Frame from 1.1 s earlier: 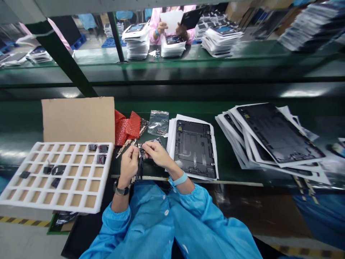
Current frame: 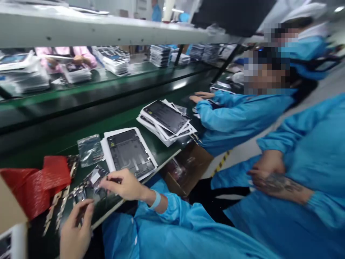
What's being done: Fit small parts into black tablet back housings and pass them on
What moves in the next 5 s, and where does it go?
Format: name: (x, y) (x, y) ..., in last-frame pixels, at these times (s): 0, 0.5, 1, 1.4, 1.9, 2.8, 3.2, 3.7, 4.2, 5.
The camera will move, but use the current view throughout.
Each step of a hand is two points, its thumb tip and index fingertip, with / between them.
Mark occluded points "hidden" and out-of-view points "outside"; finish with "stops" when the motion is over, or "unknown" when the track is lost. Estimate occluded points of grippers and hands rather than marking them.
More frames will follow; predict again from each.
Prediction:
bundle of circuit strips with flex cables: (79, 196) (75, 203) (72, 209) (71, 206) (55, 225) (52, 227) stops
small circuit board with flex cable: hidden hidden hidden hidden hidden (7, 222) (65, 232) (79, 227) (79, 229) (69, 227)
small black speaker module: hidden (102, 197) (102, 197) (102, 197) (102, 197) (102, 197) (102, 197) (102, 197) (102, 197) (90, 217)
right hand: (100, 185)/(105, 190) (204, 167)/(199, 166) (194, 166)/(192, 167) (198, 152)/(197, 155) (139, 178)/(136, 179) (109, 197)/(110, 194) (105, 196)/(106, 191) (110, 200)/(109, 199) (101, 201)/(102, 203) (85, 218)/(94, 213)

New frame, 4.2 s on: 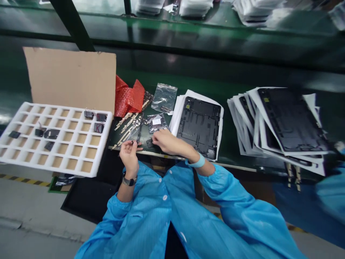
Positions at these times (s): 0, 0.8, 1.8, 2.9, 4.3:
small circuit board with flex cable: (136, 145) (142, 139) (152, 138) (158, 144) (163, 150)
small black speaker module: (149, 144) (153, 145) (160, 145) (160, 146) (163, 150)
left hand: (137, 141)/(131, 143) (145, 137)/(139, 136) (154, 136)/(149, 137) (163, 148)/(157, 144) (163, 152)/(164, 150)
right hand: (155, 141)/(154, 143) (160, 143)/(161, 145) (164, 143)/(163, 145) (167, 143)/(163, 148) (167, 151)/(167, 155)

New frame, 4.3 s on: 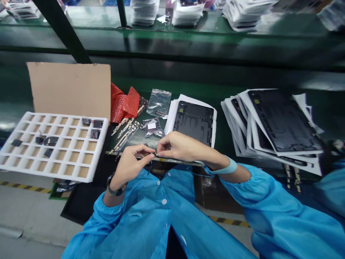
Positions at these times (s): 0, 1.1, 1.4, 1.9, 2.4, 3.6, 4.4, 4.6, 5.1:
small circuit board with flex cable: (155, 153) (123, 145) (133, 147) (130, 145) (140, 145) (155, 150) (157, 152) (164, 149) (210, 155)
small black speaker module: (157, 154) (145, 147) (144, 148) (141, 149) (149, 151) (160, 152) (161, 153) (167, 153) (219, 162)
left hand: (155, 156)/(156, 153) (125, 143)/(120, 143) (135, 146)/(130, 148) (131, 143)/(127, 145) (141, 145)/(135, 145) (155, 148)/(146, 149) (157, 149)/(148, 149) (165, 149)/(157, 146) (206, 155)/(203, 155)
right hand: (159, 154)/(159, 158) (148, 142)/(149, 143) (146, 141)/(146, 141) (141, 144)/(144, 143) (150, 149)/(149, 149) (158, 153)/(159, 156) (159, 153)/(160, 155) (167, 159)/(163, 151) (215, 164)/(214, 154)

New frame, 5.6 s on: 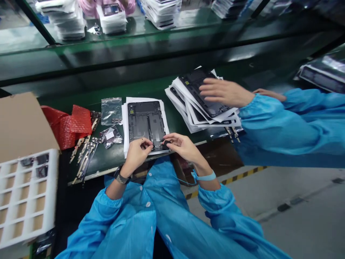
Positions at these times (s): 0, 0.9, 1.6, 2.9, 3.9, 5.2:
left hand: (151, 146)/(153, 146) (149, 146)/(151, 147) (149, 147)/(150, 149) (148, 150)/(150, 152) (137, 143)/(137, 135) (132, 125)/(128, 124)
right hand: (165, 145)/(162, 139) (167, 152)/(162, 144) (165, 154)/(162, 144) (167, 155)/(161, 151) (170, 149)/(167, 140) (158, 131)/(158, 132)

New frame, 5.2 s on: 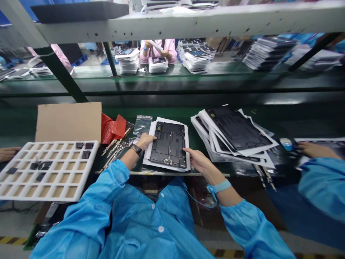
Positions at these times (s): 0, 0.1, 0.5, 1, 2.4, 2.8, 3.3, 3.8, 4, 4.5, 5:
stack of black tablet housings with white sheets: (168, 145) (168, 145) (171, 144) (174, 148) (132, 168) (105, 178) (111, 181) (112, 181) (102, 181) (86, 178) (95, 170)
small circuit board with flex cable: (168, 161) (168, 161) (172, 158) (176, 162) (139, 192) (112, 204) (117, 208) (115, 208) (103, 211) (96, 204) (104, 198)
small black speaker module: (182, 163) (182, 163) (187, 161) (192, 165) (157, 185) (133, 193) (137, 199) (136, 199) (126, 201) (116, 192) (123, 188)
left hand: (157, 139)/(154, 137) (158, 138)/(154, 136) (160, 136)/(159, 137) (164, 140)/(163, 140) (110, 162)/(112, 155) (90, 174)/(96, 170) (97, 175)/(100, 166) (93, 176)/(98, 168) (80, 176)/(89, 168) (73, 174)/(81, 166) (82, 168)/(87, 159)
right hand: (180, 149)/(180, 150) (180, 149)/(180, 150) (183, 149)/(182, 151) (187, 153)/(185, 153) (147, 165)/(146, 158) (117, 168)/(124, 156) (123, 159)/(122, 143) (119, 157)/(122, 143) (106, 155)/(117, 134) (97, 162)/(103, 158) (108, 158)/(112, 151)

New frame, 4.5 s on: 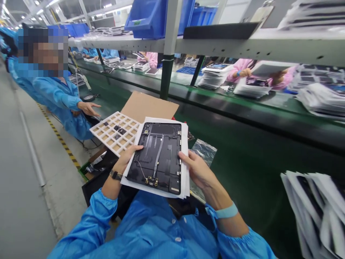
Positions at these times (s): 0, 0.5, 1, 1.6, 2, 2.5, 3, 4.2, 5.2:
stack of black tablet housings with white sheets: (158, 158) (164, 157) (138, 121) (106, 109) (105, 110) (108, 112) (93, 97) (113, 98) (113, 98)
small circuit board with flex cable: (152, 181) (158, 181) (133, 142) (105, 121) (105, 120) (108, 122) hidden hidden hidden
small black speaker module: (175, 186) (180, 188) (153, 143) (119, 119) (117, 118) (120, 119) hidden hidden hidden
left hand: (143, 148)/(148, 145) (150, 148)/(153, 143) (124, 115)/(131, 115) (93, 100)/(98, 104) (92, 103)/(97, 106) (98, 106)/(103, 109) (77, 107)/(87, 111) (173, 168)/(172, 167) (174, 143)/(174, 141)
right hand: (177, 152)/(173, 151) (185, 155)/(182, 150) (151, 119)/(151, 118) (115, 106)/(115, 103) (113, 107)/(113, 106) (115, 108)/(114, 106) (108, 101)/(108, 101) (200, 206)/(187, 208) (209, 168)/(207, 166)

